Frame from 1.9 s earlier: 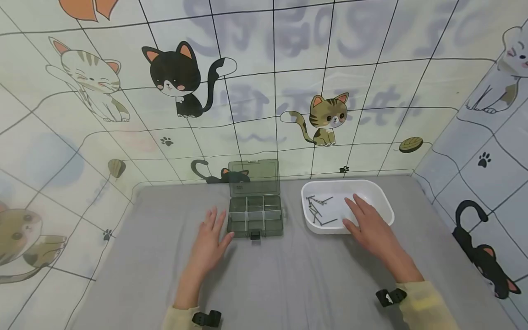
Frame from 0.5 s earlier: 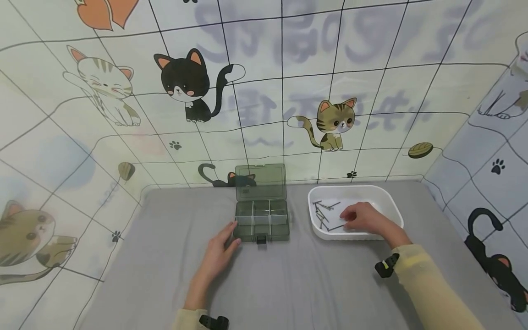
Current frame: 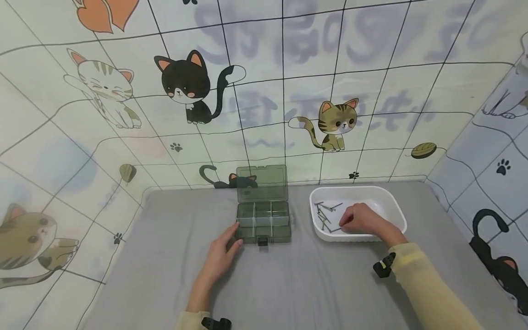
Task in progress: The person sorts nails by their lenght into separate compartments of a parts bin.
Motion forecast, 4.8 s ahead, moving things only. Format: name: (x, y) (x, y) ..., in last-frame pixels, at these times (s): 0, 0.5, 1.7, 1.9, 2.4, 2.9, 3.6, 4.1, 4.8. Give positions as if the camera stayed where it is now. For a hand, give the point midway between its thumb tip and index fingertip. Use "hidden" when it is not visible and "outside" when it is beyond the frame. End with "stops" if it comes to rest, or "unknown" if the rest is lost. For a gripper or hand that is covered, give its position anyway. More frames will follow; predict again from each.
long steel nail: (337, 229) (334, 227) (334, 223) (333, 223) (332, 215) (326, 207) (302, 214) (292, 215) (282, 218)
right hand: (345, 229) (344, 228) (342, 225) (342, 225) (342, 219) (335, 210) (312, 216) (303, 217) (291, 220)

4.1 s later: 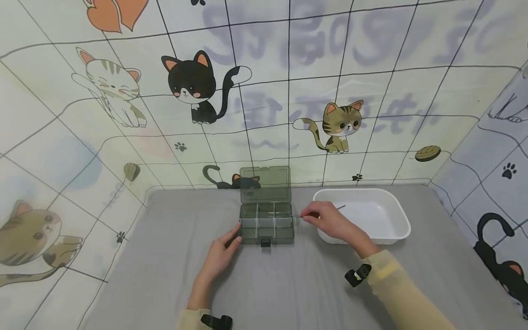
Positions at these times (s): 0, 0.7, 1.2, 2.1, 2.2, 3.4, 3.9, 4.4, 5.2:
long steel nail: (295, 216) (285, 219) (280, 234) stops
right hand: (306, 218) (295, 221) (299, 221) (335, 209) (340, 208) (348, 205) (346, 208) (345, 214) (344, 214)

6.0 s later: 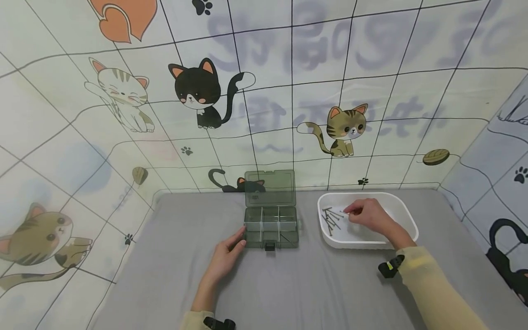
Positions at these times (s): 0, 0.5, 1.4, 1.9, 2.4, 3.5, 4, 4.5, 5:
long steel nail: (340, 213) (332, 211) (294, 219) (285, 221) (287, 222) hidden hidden hidden hidden
right hand: (352, 216) (342, 214) (306, 221) (297, 225) (300, 224) (334, 212) (341, 210) (341, 209) (341, 214)

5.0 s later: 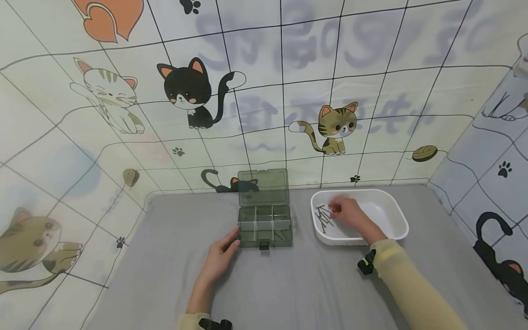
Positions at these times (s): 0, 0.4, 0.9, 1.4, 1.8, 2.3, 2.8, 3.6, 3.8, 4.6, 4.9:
long steel nail: (329, 212) (329, 213) (327, 213) (327, 212) (326, 209) (324, 211) (318, 209) (287, 218) (281, 220) (279, 221) hidden
right hand: (334, 212) (334, 214) (334, 216) (334, 215) (335, 212) (335, 213) (327, 213) (300, 221) (295, 224) (292, 221) (303, 215)

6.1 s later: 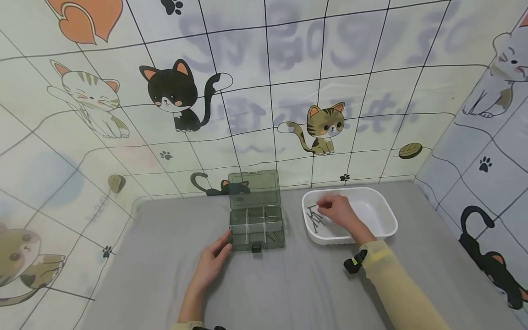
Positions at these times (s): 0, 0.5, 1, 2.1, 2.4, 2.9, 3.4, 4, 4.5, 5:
long steel nail: hidden (315, 215) (313, 216) (311, 211) (309, 211) (305, 210) (292, 215) (275, 223) (270, 225) hidden
right hand: (322, 207) (320, 217) (319, 220) (318, 214) (316, 212) (312, 212) (300, 217) (285, 225) (276, 226) (290, 216)

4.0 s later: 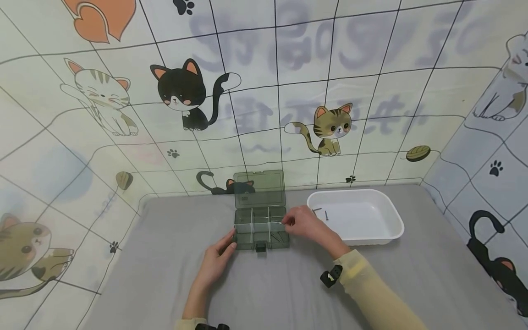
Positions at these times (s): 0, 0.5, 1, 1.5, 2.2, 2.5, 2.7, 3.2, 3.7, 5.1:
right hand: (290, 225) (281, 226) (296, 217) (313, 213) (322, 218) (323, 222) (324, 224) (320, 227) (321, 227) (324, 218)

